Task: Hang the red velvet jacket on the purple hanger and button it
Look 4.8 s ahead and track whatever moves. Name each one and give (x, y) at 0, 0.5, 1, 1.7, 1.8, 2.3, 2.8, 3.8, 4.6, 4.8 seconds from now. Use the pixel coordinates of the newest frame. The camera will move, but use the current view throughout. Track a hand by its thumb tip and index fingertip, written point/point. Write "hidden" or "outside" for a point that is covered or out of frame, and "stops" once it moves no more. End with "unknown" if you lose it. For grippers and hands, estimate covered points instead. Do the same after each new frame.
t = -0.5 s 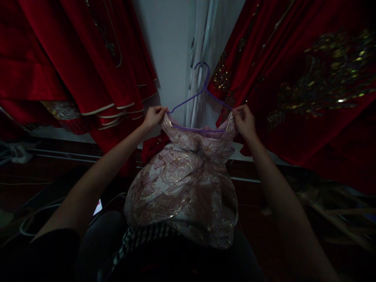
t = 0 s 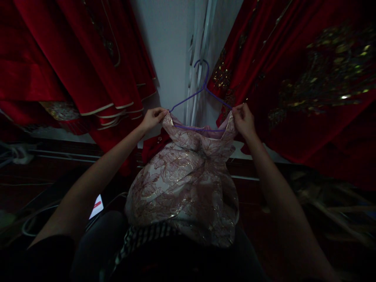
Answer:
pink brocade dress: (189, 182) (188, 180) (189, 179) (191, 180) (190, 181) (186, 189) (185, 191) (185, 192) (185, 198) (185, 198)
red velvet jacket: (156, 145) (163, 138) (153, 140) (170, 130) (170, 129) (168, 120) (177, 118) (196, 119) (201, 120) (201, 120)
left hand: (168, 111)/(168, 114) (166, 139)/(163, 133) (158, 121)/(157, 122) (182, 94)/(181, 95) (180, 95)/(179, 97) (173, 88)/(176, 95) (174, 89)/(175, 95) (180, 112)/(177, 107) (181, 115)/(179, 110) (182, 115)/(180, 111)
right hand: (234, 109)/(233, 111) (231, 110)/(230, 113) (231, 110)/(230, 112) (215, 111)/(221, 117) (208, 113)/(214, 118) (199, 127)/(195, 130) (201, 131)/(202, 128) (259, 119)/(257, 115) (281, 103)/(274, 100) (256, 120)/(251, 116)

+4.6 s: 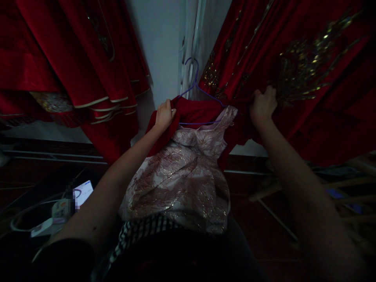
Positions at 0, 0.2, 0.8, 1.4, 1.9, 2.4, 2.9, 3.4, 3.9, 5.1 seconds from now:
red velvet jacket: (193, 112) (193, 113) (193, 113) (192, 110) (189, 114) (189, 115) (189, 115) (190, 114) (190, 115) (190, 122)
left hand: (175, 109)/(173, 105) (176, 109)/(174, 105) (175, 110)/(173, 106) (171, 115)/(170, 112) (185, 126)/(182, 119) (185, 127)/(186, 124) (187, 125)/(186, 123) (190, 124)/(188, 125) (192, 125)/(190, 127) (195, 140)/(193, 133)
right hand: (259, 98)/(254, 97) (240, 114)/(236, 110) (213, 110)/(213, 117) (207, 121)/(210, 119) (187, 126)/(190, 121) (190, 122)/(190, 121) (191, 122)/(192, 120) (193, 120)/(192, 118) (193, 123)/(193, 118) (207, 130)/(207, 128)

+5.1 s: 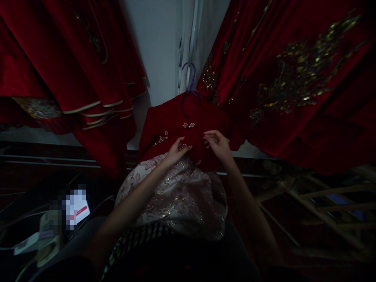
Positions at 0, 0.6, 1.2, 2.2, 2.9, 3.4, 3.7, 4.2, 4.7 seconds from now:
left hand: (193, 146)/(190, 139) (179, 144)/(179, 142) (166, 138)/(163, 134) (167, 135)/(166, 134) (163, 154)/(161, 146) (159, 153)/(158, 149) (170, 161)/(170, 154) (174, 160)/(171, 157) (170, 158)/(169, 155)
right hand: (205, 136)/(205, 134) (183, 150)/(185, 142) (171, 137)/(171, 135) (170, 133)/(169, 132) (189, 151)/(187, 148) (184, 158)/(186, 155) (185, 156)/(188, 155) (177, 159)/(179, 157) (174, 160)/(176, 157)

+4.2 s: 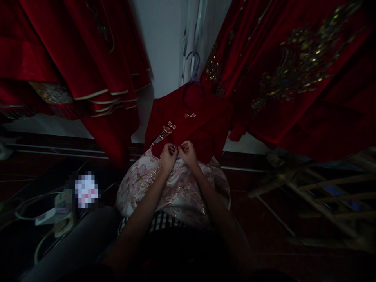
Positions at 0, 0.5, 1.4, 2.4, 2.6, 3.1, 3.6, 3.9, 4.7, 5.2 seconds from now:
left hand: (177, 148)/(174, 146) (174, 146)/(173, 144) (174, 147)/(173, 145) (172, 146)/(174, 145) (173, 146)/(174, 146) (175, 149)/(175, 147) (169, 146)/(167, 143) (176, 149)/(175, 146) (176, 148)/(174, 148) (175, 141)/(176, 145)

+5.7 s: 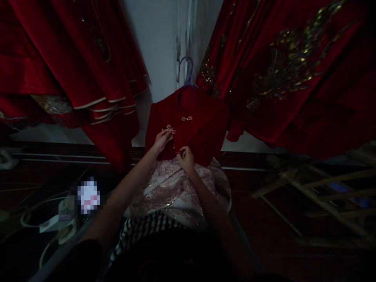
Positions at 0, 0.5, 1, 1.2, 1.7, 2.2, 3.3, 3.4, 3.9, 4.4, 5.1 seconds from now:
pink brocade dress: (175, 188) (175, 188) (175, 188) (175, 188) (175, 188) (178, 173) (179, 172) (179, 173) (180, 173) (178, 180) (178, 178)
red velvet jacket: (186, 125) (187, 125) (189, 125) (188, 124) (185, 123) (184, 104) (176, 119) (150, 131) stops
left hand: (173, 130)/(172, 131) (185, 128)/(182, 130) (192, 122)/(189, 120) (190, 120)/(188, 119) (179, 121)/(174, 121) (168, 108)/(166, 110) (157, 102)/(157, 111) (162, 104)/(160, 112) (154, 109)/(150, 111) (193, 123)/(192, 124) (191, 130)/(189, 131)
right hand: (179, 154)/(181, 151) (180, 154)/(181, 152) (184, 152)/(186, 146) (198, 127)/(201, 123) (185, 107)/(197, 106) (220, 106)/(219, 105) (229, 103)/(225, 103) (226, 103)/(224, 105) (235, 105)/(234, 105) (224, 122)/(222, 123) (238, 116)/(236, 116)

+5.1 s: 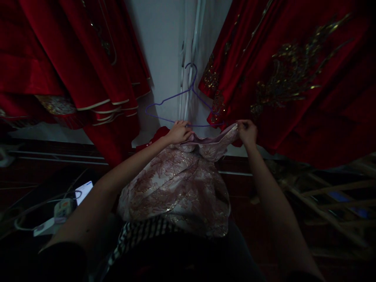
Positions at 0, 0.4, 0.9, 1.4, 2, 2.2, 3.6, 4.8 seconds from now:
pink brocade dress: (179, 183) (178, 184) (180, 183) (179, 184) (179, 184) (181, 181) (180, 174) (183, 180)
left hand: (193, 135)/(191, 135) (189, 138)/(185, 140) (188, 137)/(187, 140) (188, 135)/(189, 138) (195, 125)/(194, 131) (165, 111)/(166, 115) (154, 115)/(154, 122) (179, 94)/(177, 92)
right hand: (240, 123)/(237, 122) (236, 120)/(235, 121) (230, 114)/(228, 115) (212, 107)/(210, 111) (212, 102)/(209, 108) (215, 101)/(212, 108) stops

